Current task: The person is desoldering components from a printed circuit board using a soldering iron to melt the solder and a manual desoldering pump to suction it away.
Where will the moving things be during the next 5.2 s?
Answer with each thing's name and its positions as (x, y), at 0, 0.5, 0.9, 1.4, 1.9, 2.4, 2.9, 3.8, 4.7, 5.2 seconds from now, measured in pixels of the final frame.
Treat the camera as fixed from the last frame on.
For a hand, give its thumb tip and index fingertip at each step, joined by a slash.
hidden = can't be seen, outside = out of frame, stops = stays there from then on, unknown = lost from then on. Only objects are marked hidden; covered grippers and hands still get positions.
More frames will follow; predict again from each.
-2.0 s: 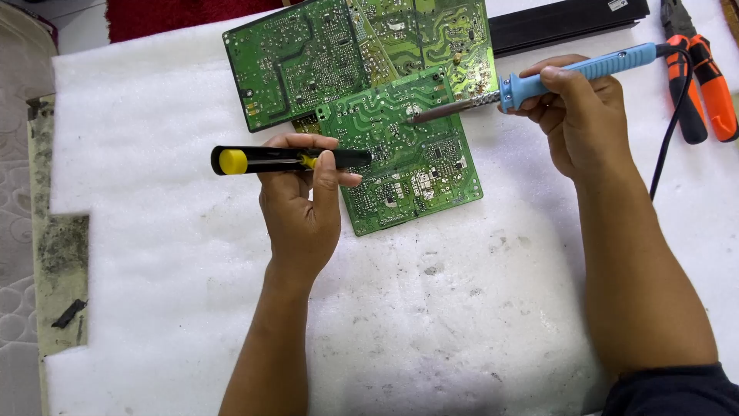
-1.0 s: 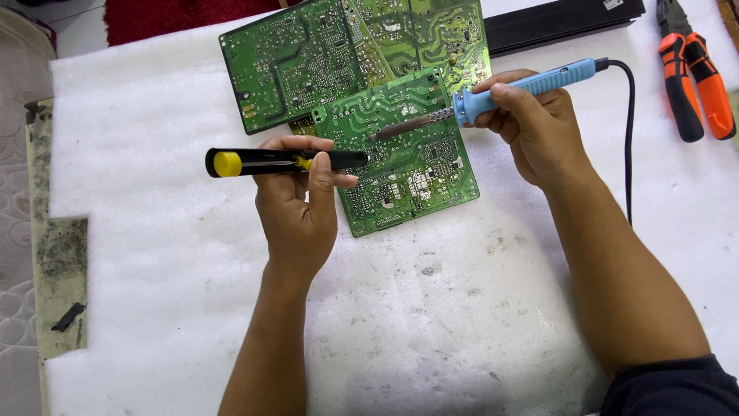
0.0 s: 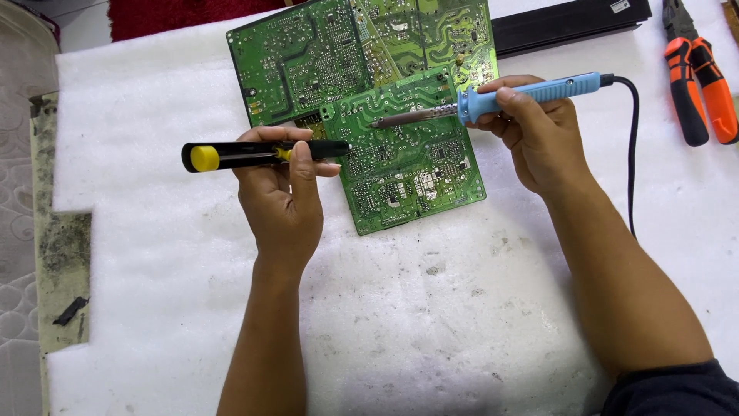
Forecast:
blue-handled soldering iron: (485, 103) (480, 105) (474, 109) (474, 107) (474, 112) (488, 106) (498, 105) (531, 89) (521, 100) (537, 89)
right hand: (498, 92)/(484, 91) (494, 94)/(479, 93) (487, 97)/(472, 97) (486, 93)/(471, 95) (484, 99)/(470, 99) (500, 93)/(485, 94) (511, 90)/(496, 92) (549, 71)/(531, 80) (537, 79)/(520, 89) (555, 68)/(536, 77)

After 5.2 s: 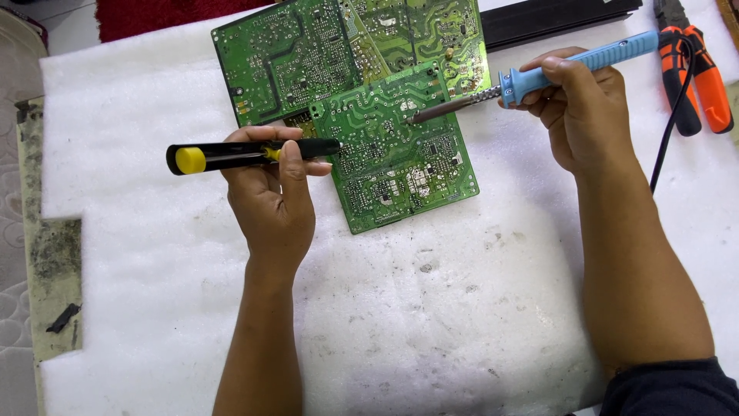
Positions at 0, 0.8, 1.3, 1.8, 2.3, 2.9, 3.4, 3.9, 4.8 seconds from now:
blue-handled soldering iron: (528, 82) (502, 90) (499, 96) (518, 83) (511, 82) (501, 86) (506, 93) (522, 78) (500, 84)
right hand: (545, 60)/(527, 70) (516, 71)/(497, 78) (514, 76)/(501, 83) (534, 64)/(516, 75) (528, 64)/(511, 75) (517, 69)/(501, 78) (521, 72)/(503, 84) (538, 58)/(519, 75) (516, 65)/(496, 78)

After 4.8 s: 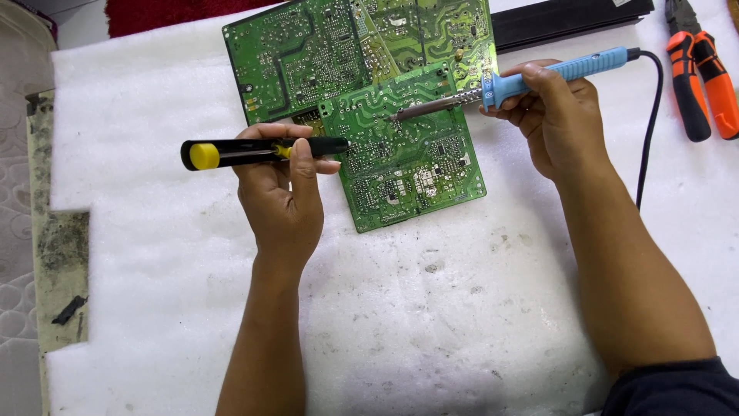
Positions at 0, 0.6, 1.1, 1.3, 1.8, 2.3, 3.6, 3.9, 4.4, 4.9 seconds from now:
blue-handled soldering iron: (509, 86) (490, 93) (487, 99) (500, 95) (504, 87) (488, 92) (475, 91) (490, 94) (528, 91) (545, 83)
right hand: (525, 67)/(505, 80) (504, 74)/(487, 82) (501, 81)/(483, 88) (516, 76)/(500, 86) (521, 68)/(501, 82) (504, 73)/(487, 84) (492, 74)/(473, 81) (508, 72)/(491, 88) (544, 66)/(522, 86) (566, 57)/(540, 77)

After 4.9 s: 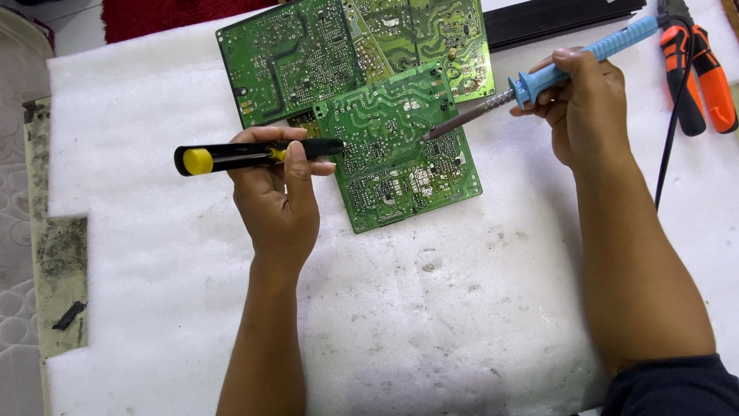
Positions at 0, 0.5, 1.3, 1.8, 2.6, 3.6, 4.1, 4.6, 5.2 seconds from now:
blue-handled soldering iron: (538, 81) (541, 73) (525, 78) (527, 78) (509, 79) (477, 92) (474, 103) (489, 109) (452, 126)
right hand: (559, 54)/(533, 74) (563, 48)/(535, 70) (545, 53)/(519, 74) (546, 51)/(519, 73) (528, 54)/(505, 79) (495, 69)/(476, 86) (490, 78)/(474, 93) (501, 82)/(487, 102) (462, 106)/(446, 119)

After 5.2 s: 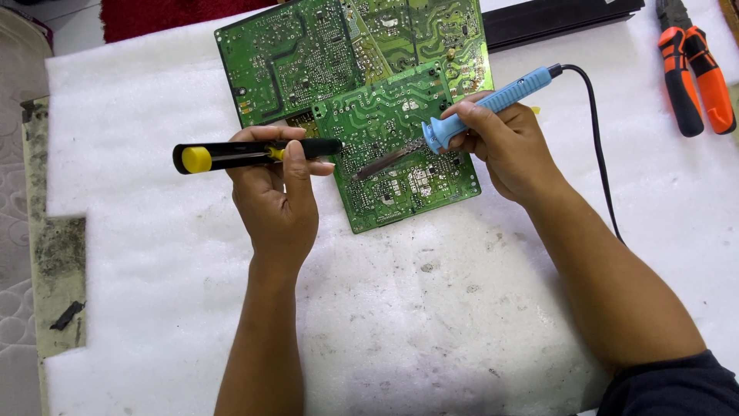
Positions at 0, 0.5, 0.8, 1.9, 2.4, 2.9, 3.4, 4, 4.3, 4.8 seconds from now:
blue-handled soldering iron: (450, 126) (526, 94) (529, 93) (540, 84) (515, 84) (508, 91) (530, 92) (540, 89) (535, 83) (524, 78)
black and yellow desoldering pump: (257, 153) (255, 156) (287, 162) (326, 167) (331, 169) (331, 169) (333, 170) (333, 171) (334, 170) (286, 163)
left hand: (293, 145)/(284, 139) (289, 149)/(280, 141) (316, 158)/(306, 147) (360, 167)/(351, 154) (365, 173)/(352, 154) (365, 172)/(352, 153) (367, 173)/(354, 153) (368, 173)/(355, 156) (369, 175)/(356, 154) (319, 162)/(313, 151)
right hand: (461, 106)/(445, 119) (539, 79)/(528, 82) (543, 82)/(531, 82) (555, 72)/(545, 70) (528, 73)/(516, 72) (520, 80)/(511, 78) (545, 76)/(534, 79) (558, 77)/(546, 75) (550, 69)/(539, 70) (539, 64)/(527, 65)

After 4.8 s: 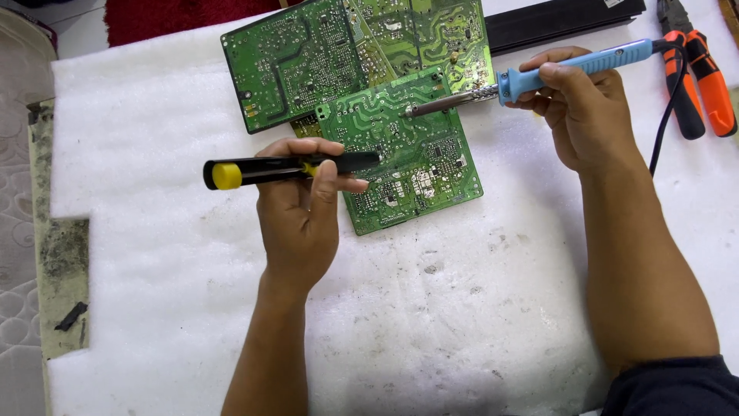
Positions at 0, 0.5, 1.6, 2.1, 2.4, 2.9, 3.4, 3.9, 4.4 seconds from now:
blue-handled soldering iron: (527, 82) (509, 95) (529, 86) (492, 98) (482, 100) (514, 90) (512, 83) (474, 95) (484, 90)
black and yellow desoldering pump: (292, 166) (302, 167) (304, 166) (305, 167) (304, 167) (304, 166) (295, 165) (270, 160) (275, 161)
left hand: (325, 165)/(319, 154) (338, 165)/(336, 156) (340, 166)/(335, 157) (341, 166)/(336, 156) (340, 166)/(335, 157) (341, 166)/(336, 154) (330, 164)/(324, 155) (305, 154)/(302, 145) (313, 156)/(307, 147)
right hand: (542, 69)/(530, 69) (522, 80)/(514, 81) (544, 70)/(533, 73) (505, 86)/(492, 87) (494, 88)/(480, 86) (528, 76)/(518, 75) (527, 72)/(515, 70) (486, 91)/(476, 82) (497, 85)/(489, 78)

